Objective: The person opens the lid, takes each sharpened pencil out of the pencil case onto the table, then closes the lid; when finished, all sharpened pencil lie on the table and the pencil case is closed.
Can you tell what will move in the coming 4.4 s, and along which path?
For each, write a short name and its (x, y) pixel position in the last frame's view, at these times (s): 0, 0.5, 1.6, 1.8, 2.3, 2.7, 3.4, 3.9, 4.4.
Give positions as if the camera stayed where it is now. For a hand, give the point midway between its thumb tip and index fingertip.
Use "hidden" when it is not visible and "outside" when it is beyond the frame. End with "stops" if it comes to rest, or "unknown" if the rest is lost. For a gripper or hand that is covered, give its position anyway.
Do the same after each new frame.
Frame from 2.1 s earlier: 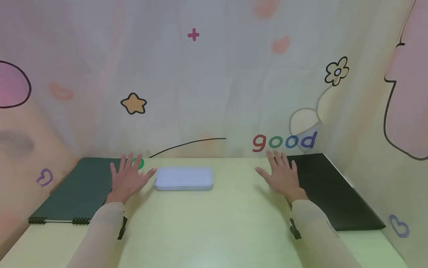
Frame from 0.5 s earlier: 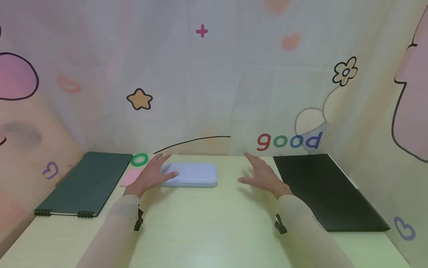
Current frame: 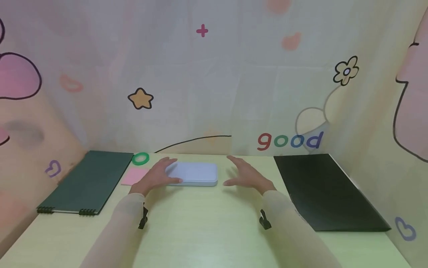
right hand: (227, 167) (211, 170) (204, 173) stops

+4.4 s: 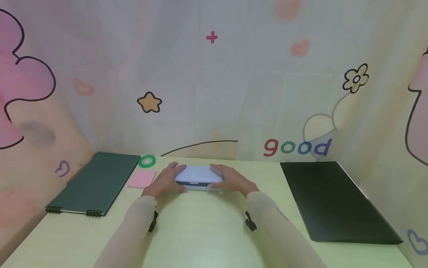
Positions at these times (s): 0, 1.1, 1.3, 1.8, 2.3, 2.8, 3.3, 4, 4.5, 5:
left hand: (191, 174) (184, 166) (183, 166) (181, 165) (183, 165) (184, 168) (188, 174) (189, 178) stops
right hand: (212, 172) (216, 162) (216, 160) (217, 153) (219, 145) (220, 143) (222, 142) (224, 143) (224, 144) (216, 156)

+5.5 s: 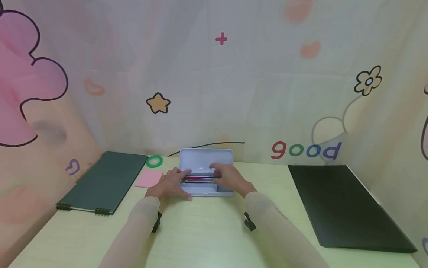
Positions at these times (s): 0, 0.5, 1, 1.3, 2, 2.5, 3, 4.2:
light blue pencil: (206, 176) (206, 176) (206, 176) (206, 177) (212, 176) (221, 172) (240, 172) (263, 183)
right hand: (213, 172) (212, 174) (211, 177) (211, 178) (214, 175) (220, 171) (239, 171) (260, 181)

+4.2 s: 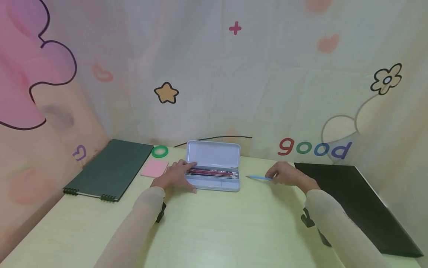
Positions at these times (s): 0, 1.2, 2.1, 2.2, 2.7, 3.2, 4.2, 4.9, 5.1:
right hand: (265, 177) (267, 180) (253, 167) (247, 166) (223, 169) (218, 171) (215, 173) stops

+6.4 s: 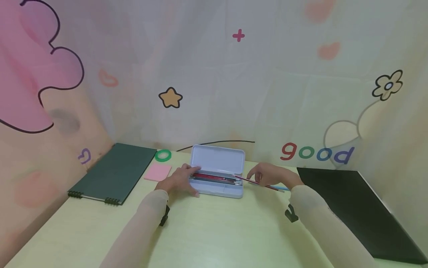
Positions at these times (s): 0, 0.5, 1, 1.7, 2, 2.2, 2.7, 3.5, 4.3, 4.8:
red striped pencil with white eraser: (259, 184) (273, 188) stops
right hand: (252, 180) (266, 184) (271, 186) (271, 188) (271, 188) (272, 187) (275, 183) (256, 177) (226, 175) (223, 177)

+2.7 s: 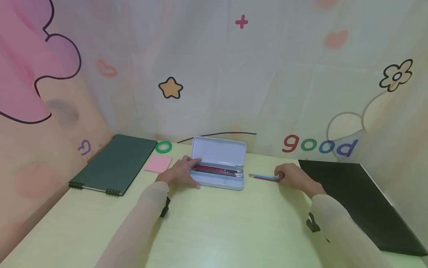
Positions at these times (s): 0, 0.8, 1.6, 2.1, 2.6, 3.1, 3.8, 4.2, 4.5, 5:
dark red pencil: (217, 169) (217, 169) (217, 169) (217, 169) (217, 169) (217, 172) (217, 172) (220, 168) (230, 167) (236, 164)
right hand: (276, 176) (257, 170) (227, 168) (223, 170) (220, 171) (223, 172) (223, 172) (226, 168) (235, 167) (240, 165)

